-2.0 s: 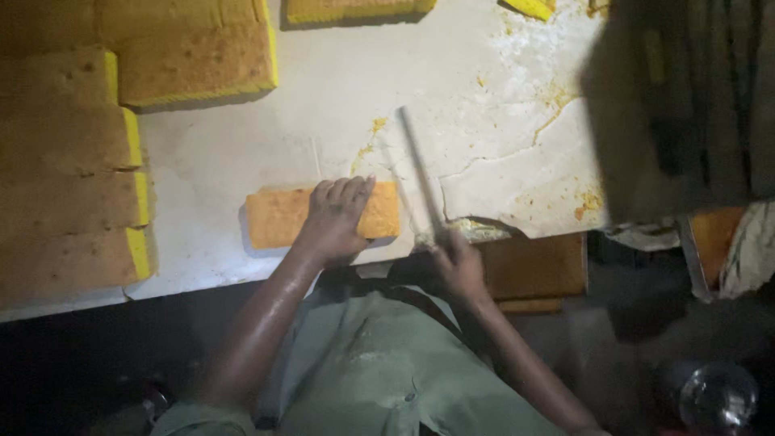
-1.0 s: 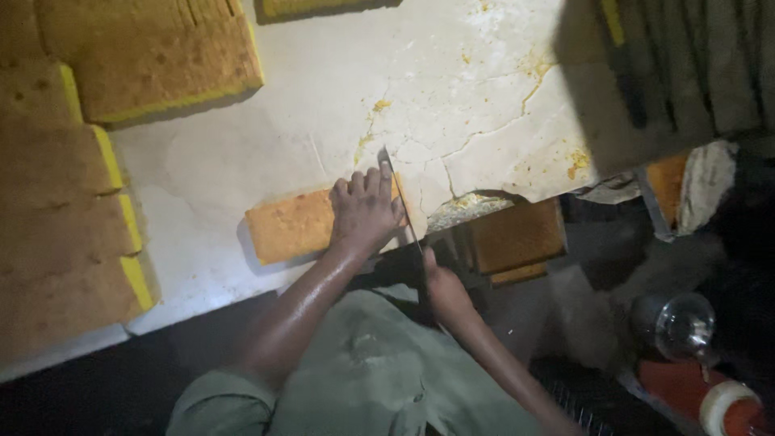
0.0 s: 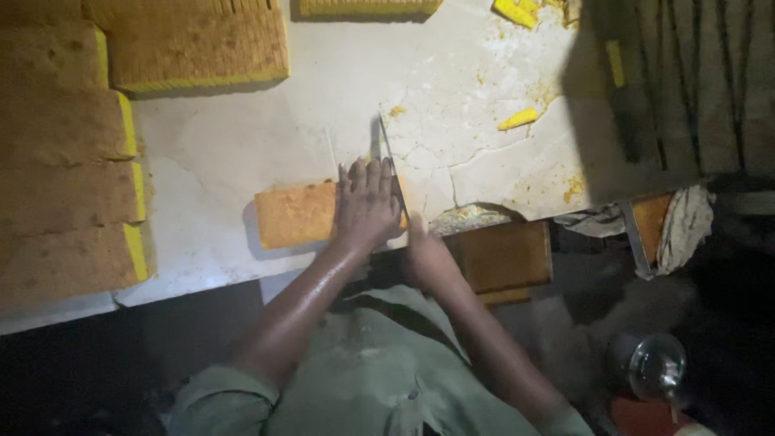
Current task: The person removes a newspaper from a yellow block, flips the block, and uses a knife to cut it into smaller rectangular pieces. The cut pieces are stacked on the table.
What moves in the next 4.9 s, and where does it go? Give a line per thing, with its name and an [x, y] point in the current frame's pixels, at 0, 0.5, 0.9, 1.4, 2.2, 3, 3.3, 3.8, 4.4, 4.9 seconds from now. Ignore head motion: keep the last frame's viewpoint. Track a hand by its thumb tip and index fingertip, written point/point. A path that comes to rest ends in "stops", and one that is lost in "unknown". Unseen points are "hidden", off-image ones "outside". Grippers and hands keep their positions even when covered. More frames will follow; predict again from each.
long knife: [400, 188] [395, 176] [403, 215] [409, 239] [395, 193] [385, 179] [393, 218] [398, 233] [404, 236] [383, 212]
yellow cake block with brown crust: [332, 212] [333, 213] [334, 207] [338, 208] [343, 204] [349, 205] [345, 207] [347, 204] [351, 204] [353, 206]
left hand: [396, 201]/[383, 163] [394, 197]/[380, 159] [393, 197]/[378, 162] [391, 199]/[376, 162] [385, 194]/[370, 156] [382, 200]/[367, 161] [379, 199]/[364, 161] [375, 198]/[360, 160] [373, 202]/[357, 162] [370, 204]/[352, 164]
right hand: [408, 249]/[417, 221] [395, 239]/[412, 212] [421, 279]/[423, 241] [399, 318]/[410, 269] [400, 255]/[411, 218] [390, 256]/[407, 222] [414, 280]/[414, 240] [400, 309]/[416, 276] [415, 286]/[415, 273] [382, 293]/[403, 244]

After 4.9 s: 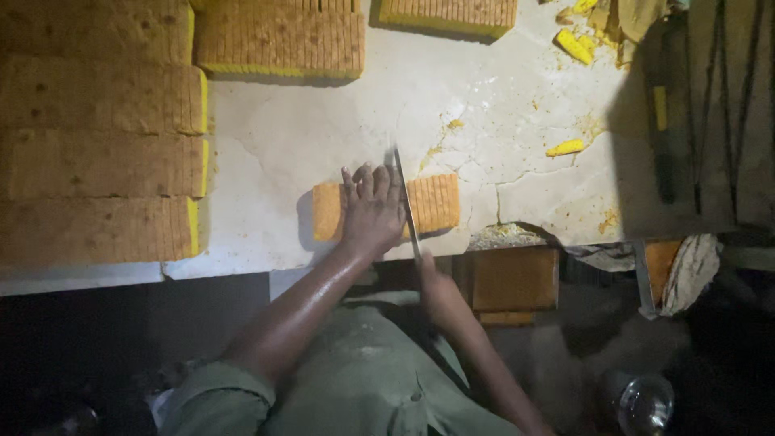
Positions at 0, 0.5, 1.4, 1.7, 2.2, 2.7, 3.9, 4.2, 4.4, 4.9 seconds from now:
long knife: [409, 218] [399, 182] [403, 233] [392, 178] [395, 191] [394, 222] [394, 245] [379, 187] [385, 223] [372, 182]
yellow cake block with brown crust: [385, 208] [388, 209] [389, 206] [394, 203] [396, 207] [398, 206] [395, 208] [396, 209] [398, 203] [400, 205]
left hand: [401, 208]/[390, 167] [397, 206]/[387, 168] [393, 203]/[382, 166] [391, 203]/[381, 166] [385, 204]/[377, 166] [385, 205]/[375, 169] [379, 210]/[368, 170] [376, 207]/[363, 169] stops
right hand: [401, 297]/[424, 251] [401, 256]/[414, 223] [411, 302]/[421, 265] [386, 258]/[409, 223] [389, 259]/[410, 224] [392, 291]/[402, 252] [389, 326]/[408, 273] [381, 260]/[395, 221] [387, 289]/[391, 262] [373, 256]/[386, 219]

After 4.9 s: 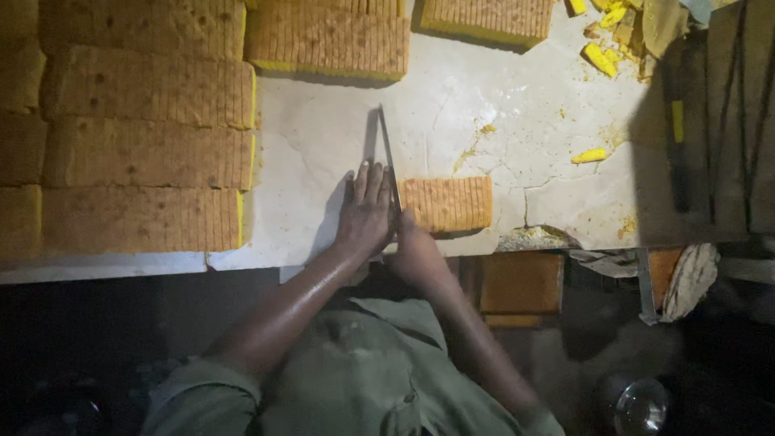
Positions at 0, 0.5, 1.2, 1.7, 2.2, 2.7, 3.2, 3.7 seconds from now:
long knife: [394, 182] [392, 186] [387, 174] [390, 199] [386, 227] [395, 249] [378, 183] [379, 197]
left hand: [394, 207]/[383, 170] [386, 204]/[379, 168] [378, 203]/[376, 167] [378, 203]/[371, 165] [381, 203]/[370, 164] [377, 201]/[367, 162] [374, 201]/[366, 164] [370, 199]/[355, 162]
right hand: [391, 254]/[405, 219] [392, 258]/[403, 222] [389, 253]/[400, 219] [387, 271]/[403, 237] [386, 306]/[402, 263] [385, 314]/[400, 278] [372, 257]/[392, 229] [376, 264]/[393, 238]

